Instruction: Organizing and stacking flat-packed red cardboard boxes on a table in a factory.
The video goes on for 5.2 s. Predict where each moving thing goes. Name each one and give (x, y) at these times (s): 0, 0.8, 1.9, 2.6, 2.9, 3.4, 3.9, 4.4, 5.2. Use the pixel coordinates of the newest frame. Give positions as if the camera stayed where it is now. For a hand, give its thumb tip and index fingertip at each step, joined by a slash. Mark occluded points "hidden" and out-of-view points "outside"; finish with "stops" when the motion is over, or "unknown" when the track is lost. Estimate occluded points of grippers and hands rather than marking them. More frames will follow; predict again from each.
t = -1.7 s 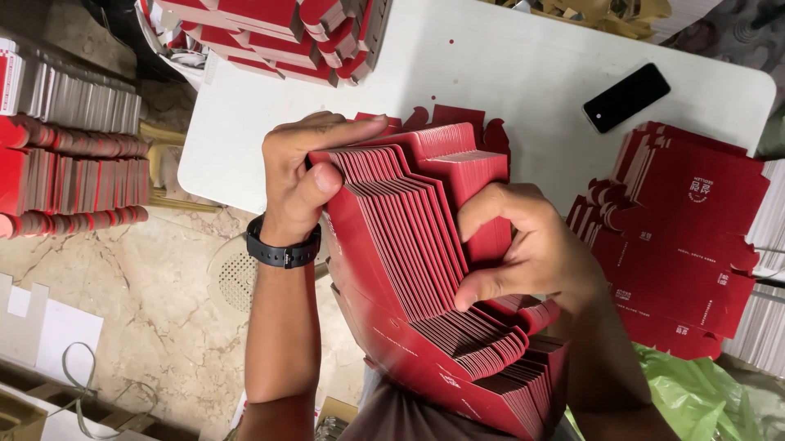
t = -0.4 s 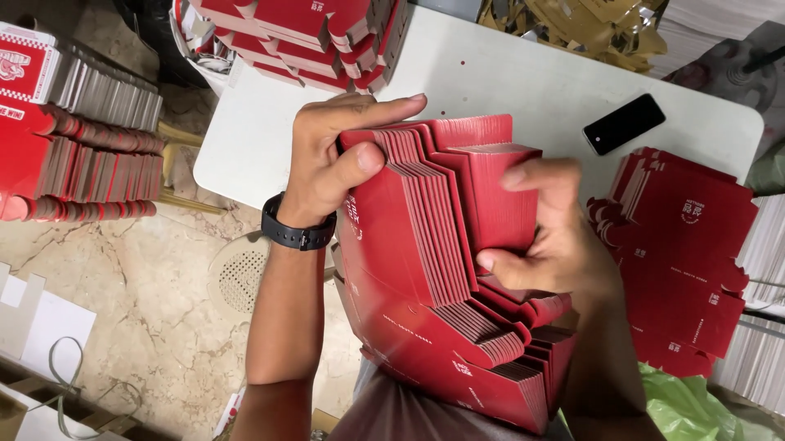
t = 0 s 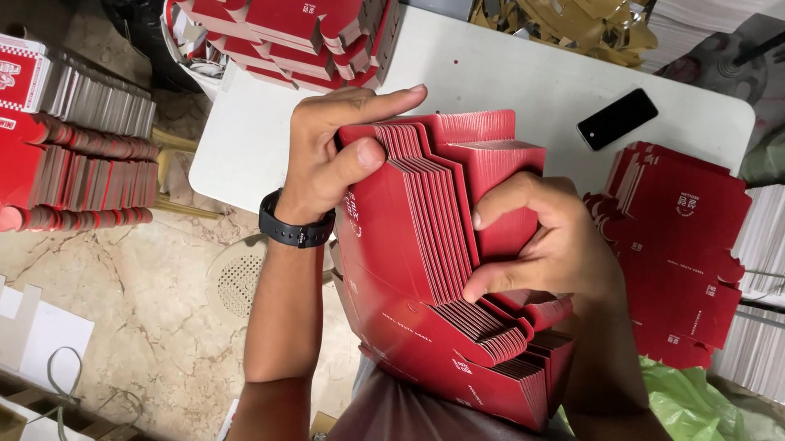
stack of flat red cardboard boxes: (435, 269) (384, 236) (362, 190) (561, 214) (689, 187) (556, 157) (291, 188) (261, 194) (240, 184)
stack of flat red cardboard boxes: (470, 100) (470, 100) (470, 100) (470, 100) (470, 100) (470, 100) (470, 100) (405, 173) (426, 157)
left hand: (379, 146)/(414, 98) (319, 99)/(363, 49) (345, 52)/(387, 7) (168, 78)/(175, 92) (302, 150)/(308, 158) (334, 159)/(312, 167) (237, 227)/(243, 228) (221, 232)/(214, 241) (378, 207)/(344, 172)
right hand: (470, 298)/(485, 224) (392, 275)/(420, 192) (370, 158)/(423, 105) (619, 189)/(657, 181) (760, 177)/(764, 147) (631, 146)/(675, 114) (302, 156)/(316, 174) (441, 165)/(460, 157) (485, 197)/(515, 184)

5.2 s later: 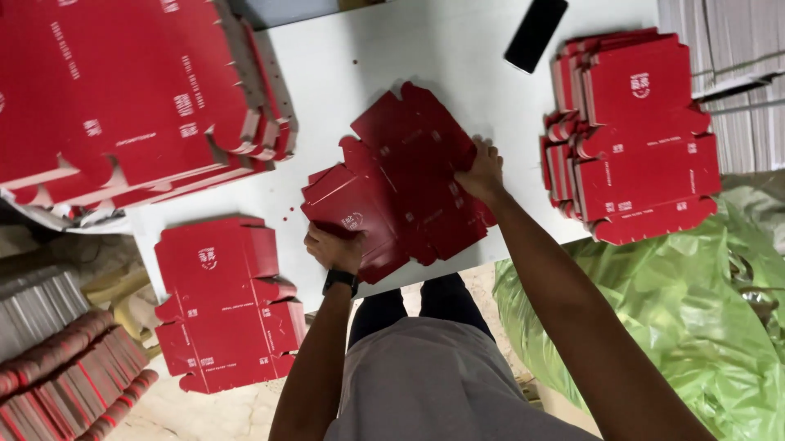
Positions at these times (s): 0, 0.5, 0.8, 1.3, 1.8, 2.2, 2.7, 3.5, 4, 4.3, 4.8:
stack of flat red cardboard boxes: (399, 190) (414, 213) (410, 219) (396, 251) (429, 228) (450, 251) (424, 253) (431, 227) (442, 221) (491, 235) (453, 195)
left hand: (363, 236)/(311, 225) (357, 237)/(315, 244) (359, 255)/(317, 268) (364, 300)/(342, 307) (388, 312)/(367, 327) (369, 269)/(355, 256) (355, 251)/(326, 233) (356, 231)/(330, 223) (277, 197)/(190, 137) (203, 274)/(228, 198) (345, 209)/(348, 189)
right hand: (457, 171)/(474, 139) (451, 190)/(475, 181) (447, 196)/(471, 185) (430, 209)/(445, 189) (500, 190)/(497, 169) (532, 218)/(538, 196) (505, 234)/(531, 198) (519, 212)/(538, 184) (569, 213)/(572, 185) (597, 234)/(596, 202) (593, 221)/(609, 224)

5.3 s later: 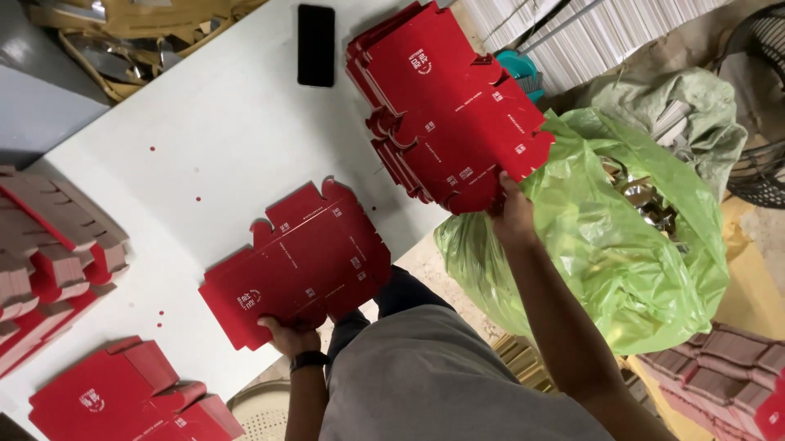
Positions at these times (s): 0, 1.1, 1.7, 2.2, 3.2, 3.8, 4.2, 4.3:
stack of flat red cardboard boxes: (298, 263) (299, 270) (294, 273) (306, 273) (323, 290) (285, 294) (219, 353) (196, 374)
left hand: (260, 310)/(264, 310) (257, 317)/(258, 314) (250, 341)/(251, 325) (282, 324)/(205, 349) (265, 335)/(236, 337) (254, 325)/(202, 334) (63, 420)/(92, 343) outside/(36, 376)
right hand: (500, 169)/(494, 177) (354, 244)/(364, 218) (345, 230)/(339, 196) (383, 238)/(380, 227) (409, 249)/(410, 203) (323, 292)/(306, 273) (337, 352)/(332, 318) (335, 364)/(326, 319)

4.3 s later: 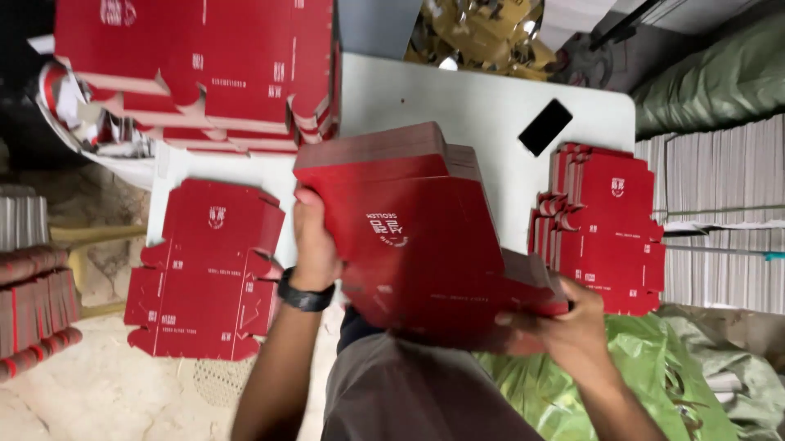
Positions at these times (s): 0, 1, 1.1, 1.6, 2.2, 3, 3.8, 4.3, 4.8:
stack of flat red cardboard boxes: (423, 245) (420, 289) (415, 286) (440, 309) (418, 311) (446, 311) (545, 337) (564, 318) (574, 328)
left hand: (302, 190)/(333, 164) (337, 167)/(357, 180) (336, 166)/(358, 184) (312, 172)/(358, 174) (312, 159)/(357, 164) (336, 158)/(374, 155) (510, 196)/(452, 214) (516, 198)/(470, 223) (520, 219)/(486, 225)
right hand: (497, 319)/(516, 283) (495, 292)/(476, 284) (534, 257)/(517, 234) (432, 154)/(413, 139) (422, 147)/(414, 168) (454, 172)/(470, 187) (516, 211)/(510, 217) (610, 289)/(563, 206) (620, 301)/(578, 221)

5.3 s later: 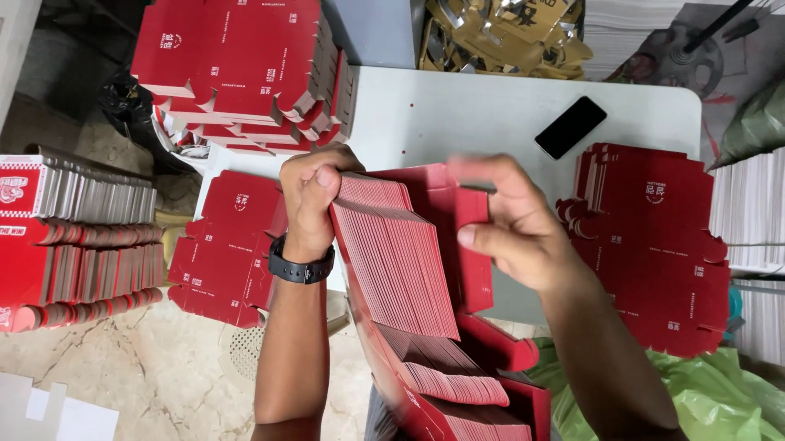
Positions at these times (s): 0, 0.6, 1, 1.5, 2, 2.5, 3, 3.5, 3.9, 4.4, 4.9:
stack of flat red cardboard boxes: (417, 300) (412, 293) (382, 281) (299, 245) (267, 235) (311, 244) (362, 245) (429, 232) (438, 241) (403, 273) (351, 276)
left hand: (334, 168)/(357, 192) (333, 159)/(356, 180) (309, 142)/(337, 165) (256, 90)/(305, 103) (237, 70)/(290, 88) (322, 81)/(356, 117) (377, 80)/(410, 107) (403, 64)/(435, 78) (375, 77)/(406, 80) (305, 117)/(344, 107) (256, 125)/(306, 117)
right hand: (462, 239)/(447, 189) (435, 283)/(457, 219) (407, 259)/(431, 200) (339, 247)/(373, 187) (331, 205)/(360, 155) (344, 259)/(390, 219) (418, 231)/(444, 191) (465, 229)/(481, 185) (481, 199)/(489, 147) (438, 247)/(439, 193) (396, 228)/(406, 161)

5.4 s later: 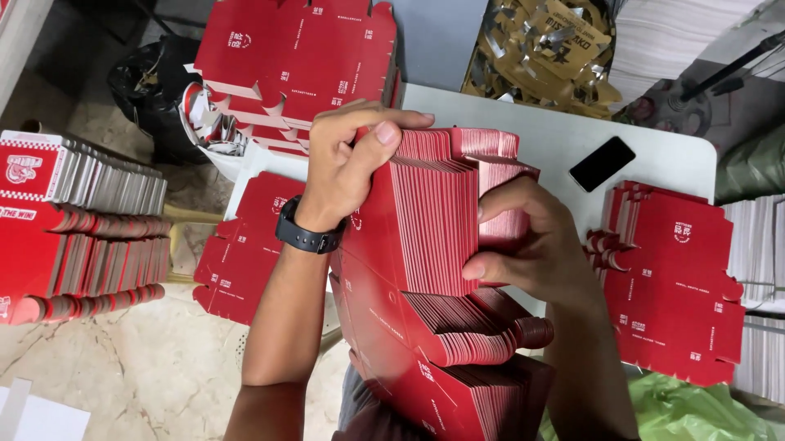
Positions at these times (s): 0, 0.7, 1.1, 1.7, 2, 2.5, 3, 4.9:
stack of flat red cardboard boxes: (435, 276) (505, 282) (587, 295) (572, 307) (506, 291) (424, 264) (454, 269) hidden
left hand: (400, 125)/(432, 118) (471, 129)/(493, 121) (555, 144)/(554, 137) (547, 154)/(554, 146) (480, 139)/(499, 135) (418, 106)/(448, 108) (452, 107)/(478, 110) (427, 237)/(398, 243)
right hand: (468, 269)/(483, 218) (523, 284)/(533, 213) (601, 259)/(671, 203) (580, 294)/(592, 231) (527, 272)/(555, 212) (444, 261)/(473, 212) (484, 246)/(522, 199) unknown

